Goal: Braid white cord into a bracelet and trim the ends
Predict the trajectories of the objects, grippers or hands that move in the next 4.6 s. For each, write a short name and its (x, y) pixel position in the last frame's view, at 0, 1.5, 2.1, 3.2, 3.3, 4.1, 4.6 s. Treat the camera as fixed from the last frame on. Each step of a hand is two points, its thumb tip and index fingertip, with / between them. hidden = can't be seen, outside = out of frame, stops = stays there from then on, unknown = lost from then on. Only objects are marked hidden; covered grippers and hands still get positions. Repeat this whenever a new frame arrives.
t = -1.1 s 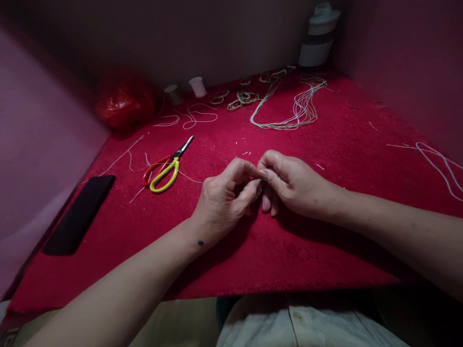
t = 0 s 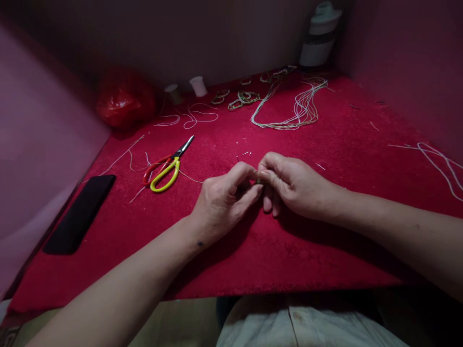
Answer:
green and white braided cord bracelet: (259, 183) (255, 191) (252, 187) (254, 191) (255, 191) (259, 193) (258, 186)
left hand: (258, 187)/(258, 183) (253, 180)/(253, 175) (246, 190)/(257, 187) (255, 184)/(258, 187) (256, 184)/(257, 185) (260, 175)/(255, 173) (258, 173)/(251, 172)
right hand: (257, 175)/(262, 182) (261, 174)/(264, 186) (264, 169)/(269, 180) (262, 170)/(267, 180) (262, 167)/(267, 177) (253, 183)/(260, 170) (254, 186)/(257, 182)

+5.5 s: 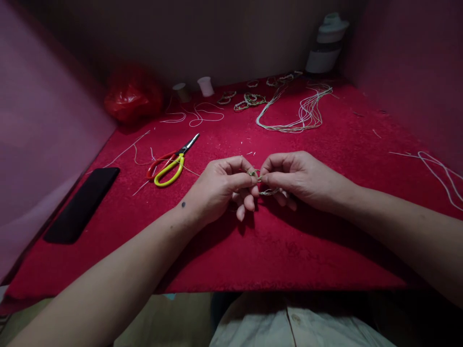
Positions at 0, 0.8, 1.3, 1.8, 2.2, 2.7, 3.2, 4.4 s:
green and white braided cord bracelet: (263, 185) (262, 187) (261, 184) (263, 184) (264, 187) (264, 175) (262, 155) (265, 155)
left hand: (260, 182)/(256, 178) (260, 188)/(258, 186) (260, 184)/(258, 185) (271, 187)/(260, 184) (262, 178)/(261, 188) (258, 168)/(252, 179) (253, 146)/(253, 154) (261, 150)/(253, 158)
right hand: (264, 181)/(262, 185) (258, 179)/(266, 188) (258, 174)/(266, 184) (259, 173)/(266, 184) (260, 174)/(265, 185) (264, 164)/(265, 170) (257, 190)/(242, 171) (265, 172)/(263, 169)

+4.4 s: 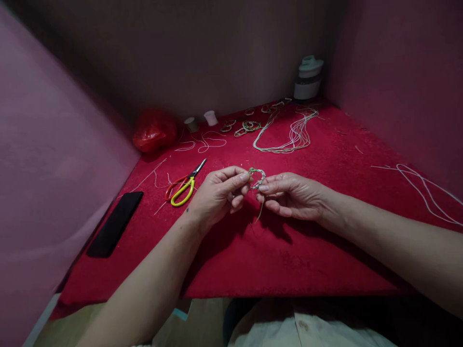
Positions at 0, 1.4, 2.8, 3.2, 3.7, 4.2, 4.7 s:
green and white braided cord bracelet: (257, 178) (259, 185) (263, 193) stops
left hand: (253, 175)/(248, 181) (253, 185)/(254, 190) (262, 186)/(257, 198) (262, 186)/(255, 200) (262, 186)/(256, 201) (260, 190)/(259, 201) (261, 190)/(260, 201)
right hand: (259, 191)/(257, 189) (263, 185)/(258, 178) (269, 181)/(262, 178) (264, 190)/(259, 190) (263, 190)/(262, 190) (261, 192)/(260, 186) (257, 188)/(261, 187)

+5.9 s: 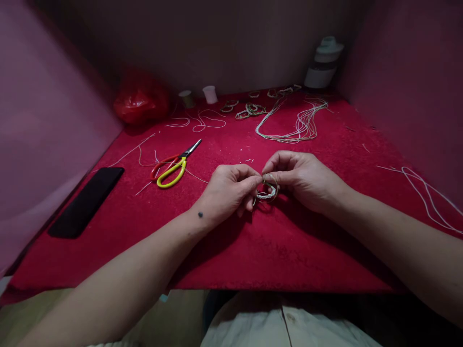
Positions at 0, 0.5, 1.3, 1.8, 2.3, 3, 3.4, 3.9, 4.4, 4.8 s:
green and white braided cord bracelet: (267, 189) (265, 189) (263, 194) (263, 192) (261, 191) (262, 195) (261, 196) (261, 198) (261, 190) (260, 189)
left hand: (262, 180)/(262, 190) (265, 179)/(261, 190) (257, 184)/(262, 193) (257, 182)/(261, 190) (260, 181)/(262, 189) (255, 187)/(262, 194) (258, 188)/(266, 193) (257, 191)/(259, 197) (258, 186)/(258, 188) (260, 183)/(258, 185)
right hand: (261, 179)/(267, 174) (258, 182)/(263, 172) (259, 174)/(266, 183) (262, 171)/(271, 179) (261, 175)/(263, 178) (256, 173)/(267, 183) (261, 167)/(275, 182) (257, 183)/(275, 197) (267, 176)/(277, 188) (272, 160)/(280, 170)

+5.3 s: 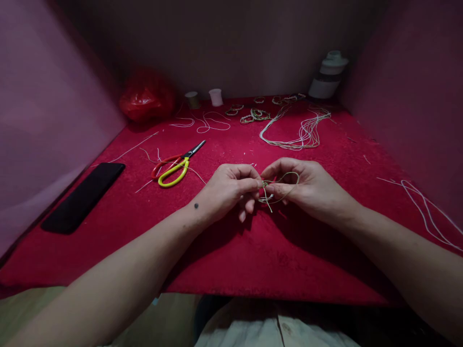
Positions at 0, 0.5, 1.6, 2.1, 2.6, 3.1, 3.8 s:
left hand: (265, 185)/(262, 187) (261, 187)/(261, 190) (263, 190)/(265, 198) (262, 187)/(263, 195) (261, 186)/(261, 195) (257, 186)/(256, 192) (255, 190)/(253, 198)
right hand: (258, 190)/(265, 182) (265, 189)/(261, 188) (260, 188)/(269, 187) (262, 183)/(268, 186) (265, 182)/(267, 185) (260, 184)/(270, 190) (265, 192)/(274, 195)

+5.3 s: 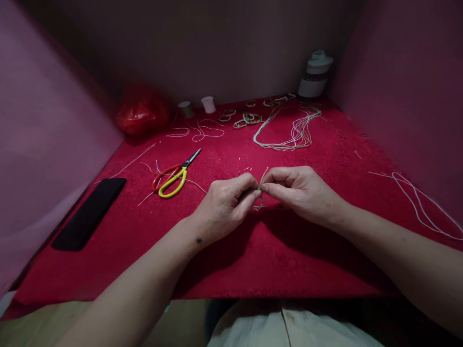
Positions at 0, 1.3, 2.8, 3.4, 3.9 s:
green and white braided cord bracelet: (258, 198) (262, 228) (251, 233) (259, 209) (256, 208)
left hand: (258, 193)/(259, 195) (258, 222)/(255, 234) (249, 229)/(251, 242) (259, 202)/(255, 205) (257, 205)/(256, 205)
right hand: (263, 187)/(265, 199) (264, 194)/(280, 201) (267, 196)/(292, 205) (283, 164)/(287, 181) (249, 204)/(249, 200)

